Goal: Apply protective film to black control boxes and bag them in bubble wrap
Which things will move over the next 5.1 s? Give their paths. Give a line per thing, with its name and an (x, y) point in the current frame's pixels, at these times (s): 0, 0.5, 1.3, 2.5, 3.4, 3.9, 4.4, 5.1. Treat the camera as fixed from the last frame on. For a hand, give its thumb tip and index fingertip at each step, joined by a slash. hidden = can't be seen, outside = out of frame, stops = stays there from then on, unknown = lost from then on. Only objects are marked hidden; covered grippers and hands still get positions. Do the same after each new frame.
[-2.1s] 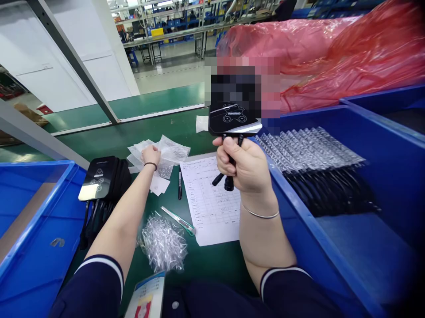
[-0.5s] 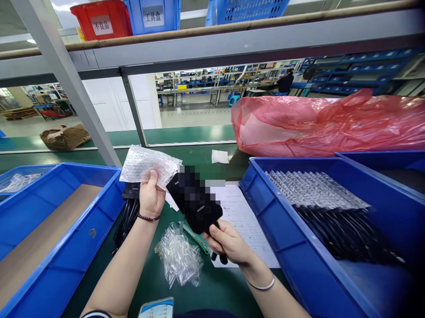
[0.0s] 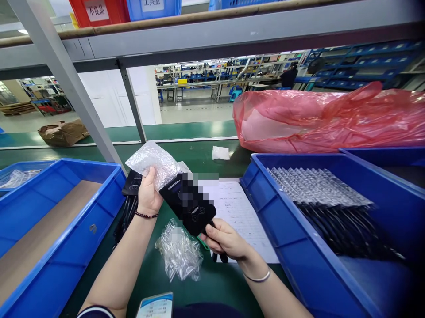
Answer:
black control box with cables: (188, 204) (190, 202) (179, 202) (183, 194) (359, 275) hidden hidden hidden
bubble wrap bag: (153, 163) (156, 163) (154, 170) (177, 187) (356, 273) hidden hidden hidden
black control box with cables: (133, 183) (133, 183) (133, 183) (133, 183) (133, 183) (140, 180) (137, 177) (163, 199)
left hand: (153, 167)/(154, 161) (162, 171)/(164, 168) (148, 183)/(175, 170) (193, 222)/(194, 211) unknown
right hand: (206, 226)/(202, 241) (203, 221)/(208, 241) (195, 225)/(190, 238) (202, 220)/(202, 221) (357, 290)/(328, 250) unknown

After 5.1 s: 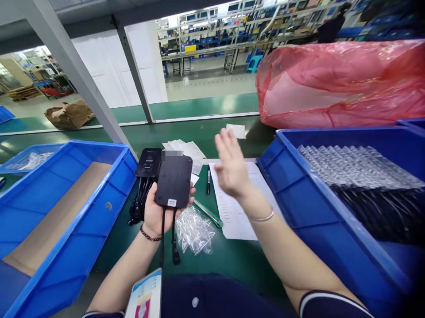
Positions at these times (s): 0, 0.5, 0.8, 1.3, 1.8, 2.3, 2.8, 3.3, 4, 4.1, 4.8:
black control box with cables: (174, 180) (169, 172) (174, 187) (173, 207) (177, 209) (182, 213) stops
green utility knife: (209, 214) (209, 214) (209, 214) (200, 206) (206, 198) (204, 208) stops
left hand: (158, 181)/(183, 178) (166, 176)/(171, 169) (151, 177)/(182, 172) (155, 192)/(182, 197) (161, 198)/(188, 204) (165, 201)/(193, 209) stops
right hand: (201, 166)/(202, 143) (184, 212)/(183, 195) (183, 217)/(184, 241) (198, 202)/(197, 200) (206, 195)/(200, 194) (203, 202)/(197, 202) stops

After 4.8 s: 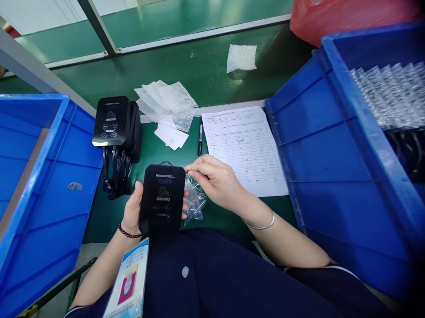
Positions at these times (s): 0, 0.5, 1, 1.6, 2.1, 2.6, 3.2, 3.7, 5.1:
left hand: (140, 179)/(180, 181) (142, 178)/(180, 180) (142, 179)/(180, 181) (142, 180)/(180, 181) (142, 179)/(180, 181) (142, 178)/(180, 181) (141, 180)/(179, 181) (142, 180)/(180, 182) (136, 188)/(161, 177)
right hand: (193, 171)/(184, 172) (193, 171)/(184, 172) (194, 171)/(184, 170) (193, 171)/(184, 171) (194, 171)/(185, 171) (192, 172)/(184, 172) (193, 171)/(184, 171) (193, 171)/(184, 171) (163, 170)/(166, 175)

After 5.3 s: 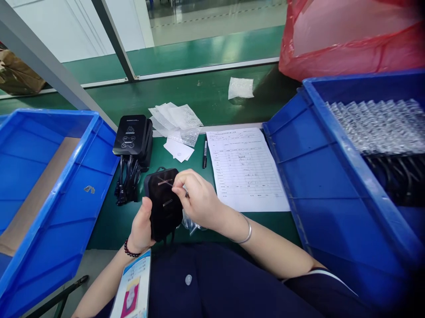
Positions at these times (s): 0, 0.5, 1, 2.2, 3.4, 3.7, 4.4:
black control box with cables: (164, 203) (134, 198) (75, 192) (281, 99) (209, 166) (204, 169) (197, 170)
green utility knife: hidden (211, 211) (208, 194) (220, 193) stops
clear protective film: (169, 191) (174, 217) (179, 199) hidden hidden hidden hidden
bubble wrap bag: hidden hidden hidden (212, 122) (132, 115) (137, 116) (142, 100)
left hand: (147, 194)/(170, 188) (100, 188)/(144, 174) (11, 185)/(78, 145) (195, 155)/(186, 137) (132, 128)/(130, 122) (134, 117)/(141, 115) (137, 117)/(168, 115)
right hand: (178, 186)/(179, 192) (205, 191)/(208, 198) (183, 194)/(179, 194) (228, 133)/(230, 130) (229, 208)/(211, 219) (228, 212)/(214, 216) (225, 206)/(213, 215)

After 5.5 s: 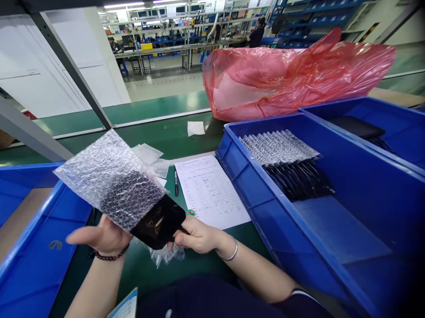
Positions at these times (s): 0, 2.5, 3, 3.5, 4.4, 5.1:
black control box with cables: (146, 210) (333, 251) (306, 236) hidden hidden hidden
bubble wrap bag: (110, 179) (332, 248) (305, 233) hidden hidden hidden
black control box with cables: (107, 179) (107, 179) (107, 179) (107, 179) (127, 191) (137, 191)
right hand: (177, 239)/(169, 252) (284, 218)/(277, 217) (278, 202)/(270, 216) (295, 238)/(309, 191) (132, 245)/(125, 200) (110, 257)/(108, 200)

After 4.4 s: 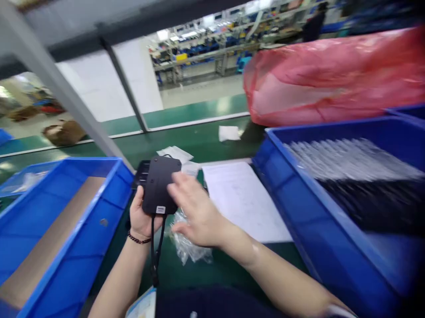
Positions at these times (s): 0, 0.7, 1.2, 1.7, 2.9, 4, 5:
black control box with cables: (161, 185) (176, 185) (163, 196) (172, 187) (174, 201) (177, 190) (168, 196)
left hand: (141, 186)/(163, 177) (154, 193)/(167, 183) (142, 193)/(161, 187) (157, 186)/(146, 174) (160, 186)/(161, 179) (164, 187)/(161, 174) (161, 190)/(169, 180)
right hand: (168, 231)/(165, 191) (145, 239)/(147, 191) (176, 187)/(178, 167) (173, 223)/(171, 227) (178, 232)/(190, 250) (187, 217)/(199, 236) (178, 243)/(178, 215)

